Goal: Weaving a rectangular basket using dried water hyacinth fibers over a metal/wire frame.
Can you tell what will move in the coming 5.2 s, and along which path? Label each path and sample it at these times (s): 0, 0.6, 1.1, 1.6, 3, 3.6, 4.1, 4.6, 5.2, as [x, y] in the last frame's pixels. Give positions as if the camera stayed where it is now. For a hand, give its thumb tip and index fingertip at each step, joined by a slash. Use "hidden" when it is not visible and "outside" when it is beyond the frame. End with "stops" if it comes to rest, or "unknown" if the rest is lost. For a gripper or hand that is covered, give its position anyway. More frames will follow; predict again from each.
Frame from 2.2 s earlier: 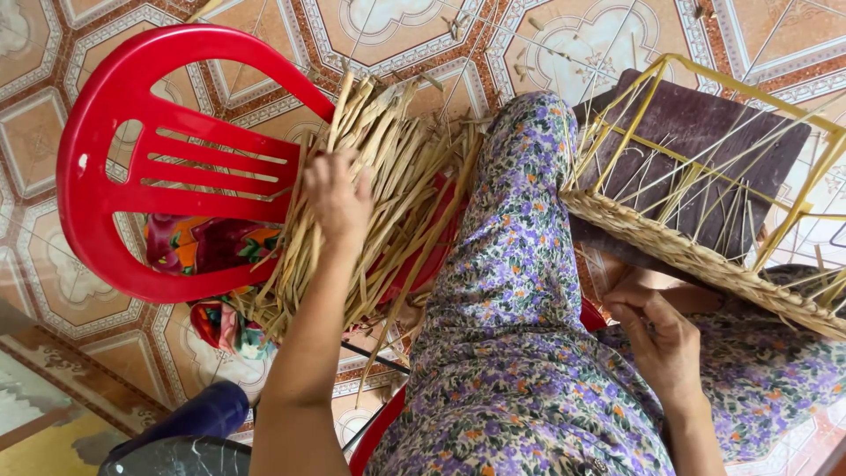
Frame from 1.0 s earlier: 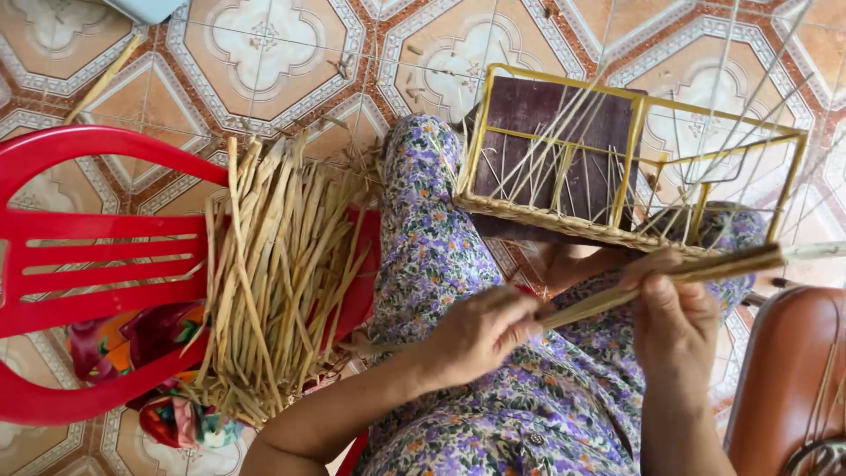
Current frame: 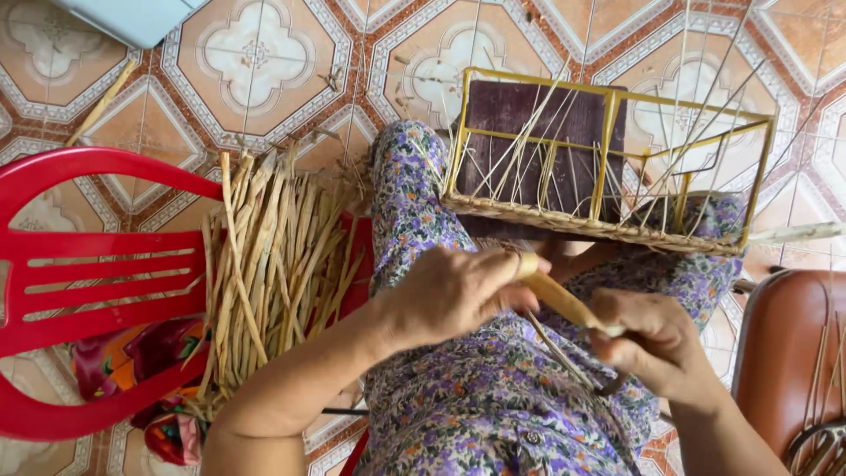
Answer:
dried water hyacinth strand: [566, 304] [583, 333] [527, 274] [519, 215] [474, 212] [531, 246] [518, 226] [499, 242] [481, 232]
left hand: [531, 293]/[549, 271] [492, 327]/[510, 320] [467, 247]/[478, 234] [440, 180]/[454, 173] [352, 194]/[343, 180] [522, 225]/[521, 205] [478, 208]/[476, 187] [461, 223]/[457, 200] [417, 202]/[428, 200]
right hand: [599, 346]/[601, 350] [692, 360]/[667, 345] [540, 309]/[540, 293] [517, 202]/[515, 197] [509, 267]/[513, 248] [546, 247]/[556, 231] [556, 217]/[563, 215] [540, 284]/[546, 272] [529, 283]/[530, 270]

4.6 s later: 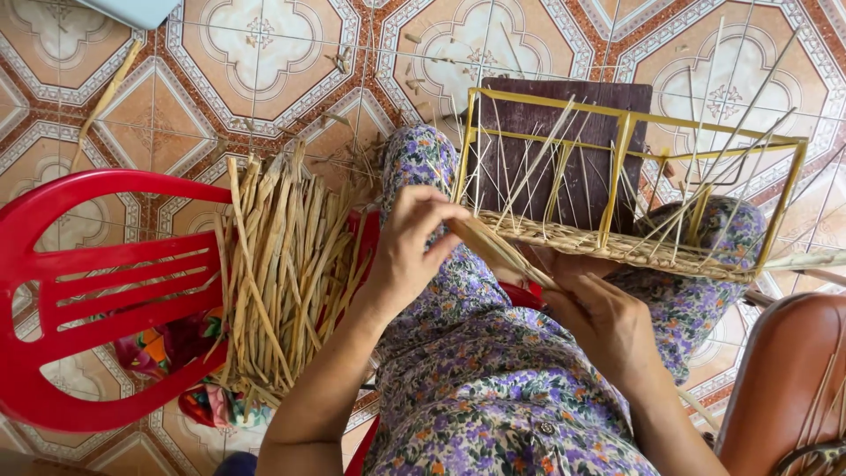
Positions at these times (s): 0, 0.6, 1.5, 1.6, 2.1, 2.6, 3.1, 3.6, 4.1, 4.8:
dried water hyacinth strand: [509, 255] [490, 245] [483, 227] [499, 246] [521, 256] [565, 234] [584, 229] [605, 206] [560, 215] [550, 236]
left hand: [469, 235]/[465, 211] [423, 208]/[435, 205] [479, 204]/[478, 197] [476, 205]/[477, 200] [473, 195]/[482, 194] [500, 221]/[496, 213] [486, 206]/[477, 205] [488, 205]/[484, 195] [510, 223]/[516, 210] [485, 205]/[482, 194]
right hand: [550, 299]/[557, 287] [538, 305]/[540, 291] [493, 244]/[484, 214] [535, 243]/[536, 204] [560, 272]/[560, 262] [565, 263]/[566, 241] [541, 301]/[533, 268] [574, 224]/[561, 224] [574, 234]/[579, 211] [587, 276]/[580, 251]

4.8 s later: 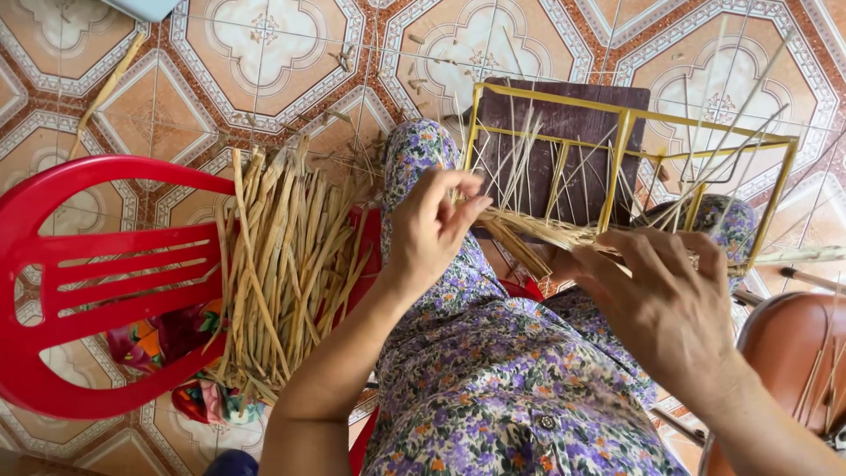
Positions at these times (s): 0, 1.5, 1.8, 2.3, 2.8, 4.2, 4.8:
yellow wire basket frame with woven base: [624, 176] [620, 182] [622, 181] [615, 180] [608, 188] [577, 186] [605, 169]
dried water hyacinth strand: [549, 234] [536, 255] [547, 281] [544, 276] [554, 279] [528, 261] [555, 275]
dried water hyacinth strand: hidden hidden hidden hidden hidden [399, 223] [527, 253]
left hand: [485, 205]/[483, 194] [513, 211]/[516, 208] [510, 226]/[522, 213] [505, 224]/[496, 200] [537, 211]/[538, 194] [378, 238]/[384, 226] [506, 230]/[500, 205]
right hand: [584, 273]/[578, 248] [552, 236]/[570, 201] [555, 234]/[560, 215] [549, 239]/[567, 235] [570, 245]/[576, 241] [552, 284]/[551, 250] [804, 365]/[799, 357]

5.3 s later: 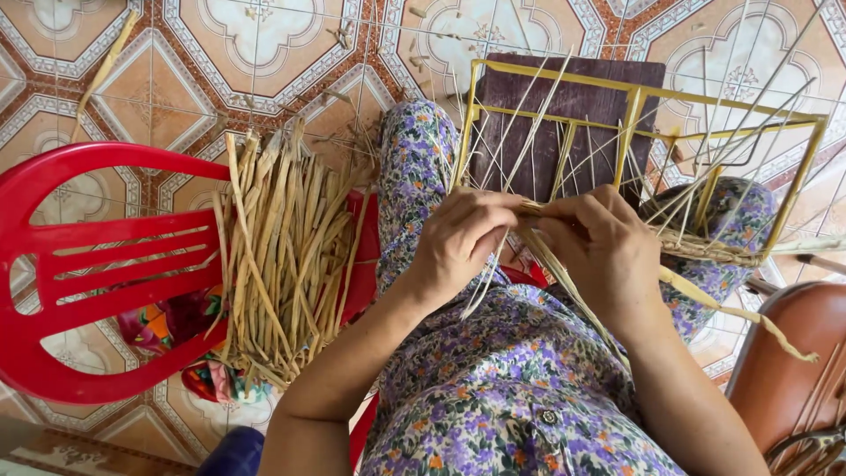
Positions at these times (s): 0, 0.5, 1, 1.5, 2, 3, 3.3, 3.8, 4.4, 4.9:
yellow wire basket frame with woven base: [632, 161] [631, 163] [639, 168] [633, 176] [628, 180] [635, 182] [636, 183] [632, 186] [621, 181] [630, 175]
dried water hyacinth strand: [562, 278] [553, 264] [543, 249] [550, 257] [570, 295] [547, 264] [563, 250] [692, 294] [587, 274] [605, 300]
dried water hyacinth strand: [687, 288] [673, 297] [577, 248] [668, 203] [665, 119] [682, 262] [695, 267] [678, 219] [680, 242] [611, 245]
left hand: [511, 221]/[508, 216] [511, 230]/[509, 233] [532, 205]/[526, 195] [531, 213]/[527, 205] [534, 205]/[533, 195] [564, 231]/[564, 210] [557, 201]/[556, 186] [566, 231]/[555, 225] [568, 225]/[560, 225] [579, 230]/[581, 230]
right hand: [544, 224]/[552, 211] [520, 219]/[542, 203] [568, 281]/[577, 271] [578, 254]/[578, 228] [570, 231]/[572, 190] [546, 278]/[558, 252] [566, 252]/[574, 243] [599, 284]/[597, 262] [644, 253]/[617, 237] [624, 252]/[649, 252]

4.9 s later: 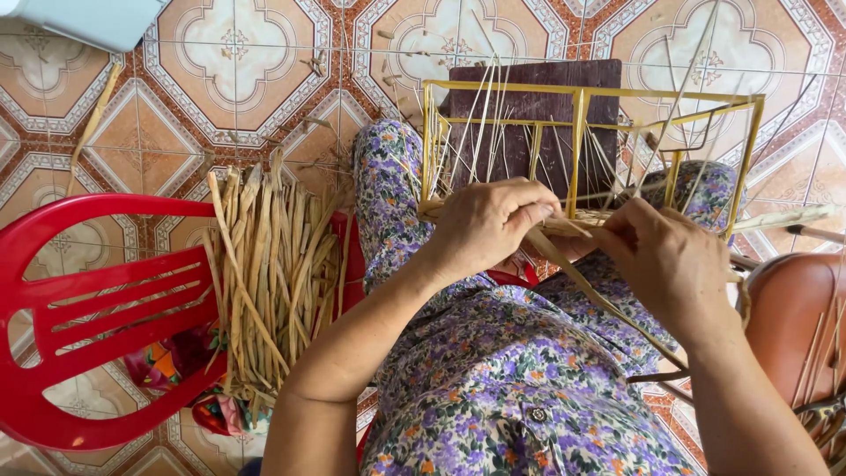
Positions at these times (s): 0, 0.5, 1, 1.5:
dried water hyacinth strand: [582, 284] [579, 277] [612, 256] [538, 112]
dried water hyacinth strand: [582, 230] [606, 233] [646, 260] [692, 290]
left hand: [548, 220]/[551, 219] [553, 224]/[549, 199] [568, 241]/[561, 231] [557, 230]/[545, 221]
right hand: [596, 235]/[620, 233] [610, 246]/[631, 244] [634, 244]/[643, 221] [562, 200]/[566, 184]

